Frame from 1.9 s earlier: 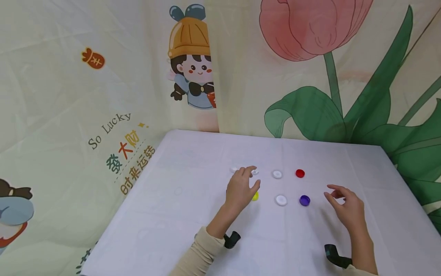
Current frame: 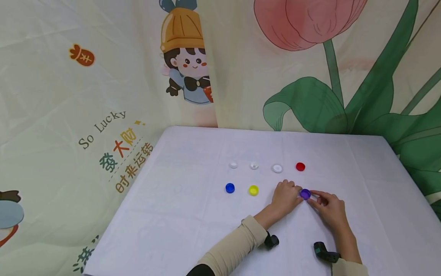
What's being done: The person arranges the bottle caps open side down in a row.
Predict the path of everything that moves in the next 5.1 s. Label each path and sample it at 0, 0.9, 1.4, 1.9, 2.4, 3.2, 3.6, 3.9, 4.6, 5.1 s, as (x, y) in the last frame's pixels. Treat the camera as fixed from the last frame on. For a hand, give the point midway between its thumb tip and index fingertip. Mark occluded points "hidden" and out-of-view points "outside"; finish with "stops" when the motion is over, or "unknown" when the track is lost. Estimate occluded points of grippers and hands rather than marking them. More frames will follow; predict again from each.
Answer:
purple bottle cap: (305, 194) (305, 192) (305, 186) (303, 180) (300, 179) (293, 180) (291, 181) stops
left hand: (289, 192) (290, 191) (290, 184) (288, 179) (284, 178) (278, 180) (276, 181) (275, 181) (275, 181) (269, 176)
right hand: (295, 193) (295, 192) (295, 186) (294, 180) (290, 180) (284, 181) (283, 182) (282, 182) (282, 182) (280, 180)

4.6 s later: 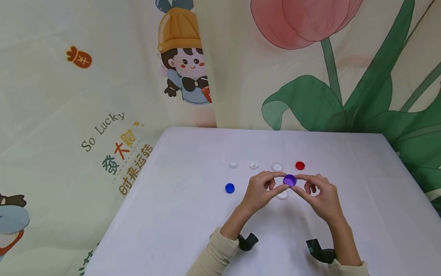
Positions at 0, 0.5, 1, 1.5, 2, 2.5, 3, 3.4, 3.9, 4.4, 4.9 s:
purple bottle cap: (289, 181) (287, 179) (284, 174) (284, 175) (283, 174) (284, 172) (288, 175) (286, 174) (286, 173) stops
left hand: (274, 181) (269, 176) (268, 172) (268, 173) (267, 172) (268, 171) (273, 173) (272, 171) stops
right hand: (281, 182) (279, 180) (276, 173) (275, 174) (274, 174) (275, 175) (278, 174) (277, 172) stops

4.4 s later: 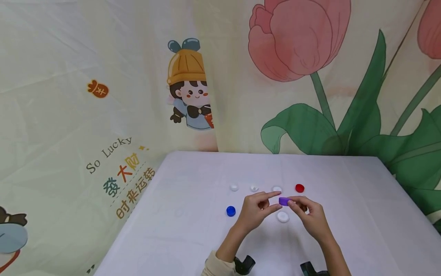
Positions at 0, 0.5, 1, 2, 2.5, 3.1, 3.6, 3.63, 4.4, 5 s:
purple bottle cap: (284, 202) (285, 200) (283, 200) (299, 202) (306, 208) (306, 214) stops
left hand: (268, 198) (267, 197) (268, 199) (284, 200) (290, 206) (291, 212) (290, 214) (290, 214) (288, 212) (269, 206)
right hand: (275, 200) (275, 199) (276, 201) (290, 202) (295, 207) (295, 212) (295, 214) (295, 214) (295, 213) (281, 209)

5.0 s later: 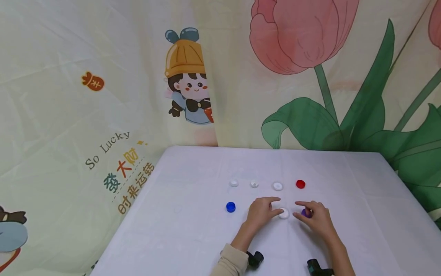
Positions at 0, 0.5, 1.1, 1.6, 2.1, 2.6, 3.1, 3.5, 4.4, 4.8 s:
large white bottle cap: (283, 213) (283, 213) (283, 212) (286, 208) (285, 200) stops
left hand: (269, 203) (268, 208) (268, 208) (270, 204) (270, 197) (270, 195) stops
right hand: (281, 206) (275, 209) (274, 210) (275, 206) (276, 198) stops

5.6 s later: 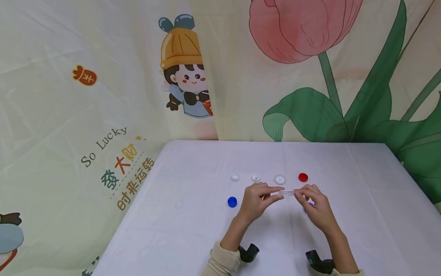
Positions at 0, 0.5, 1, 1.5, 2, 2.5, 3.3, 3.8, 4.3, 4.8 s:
large white bottle cap: (287, 192) (286, 192) (286, 190) (287, 190) (288, 192) (285, 195) (282, 203) (281, 207) stops
left hand: (270, 191) (270, 193) (270, 193) (270, 192) (272, 192) (269, 194) (266, 202) (264, 200) (249, 188) (244, 197)
right hand: (280, 192) (277, 194) (278, 193) (278, 192) (278, 192) (274, 195) (272, 203) (273, 203) (261, 197) (249, 199)

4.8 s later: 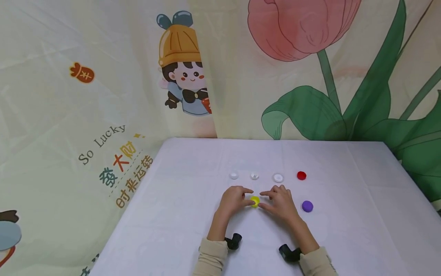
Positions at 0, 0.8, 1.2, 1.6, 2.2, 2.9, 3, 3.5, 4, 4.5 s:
yellow bottle cap: (254, 202) (255, 199) (257, 197) (260, 194) (264, 188) stops
left hand: (242, 196) (243, 197) (245, 195) (248, 192) (252, 187) (253, 188) (253, 188) (252, 186) stops
right hand: (247, 198) (246, 200) (248, 197) (250, 193) (255, 189) stops

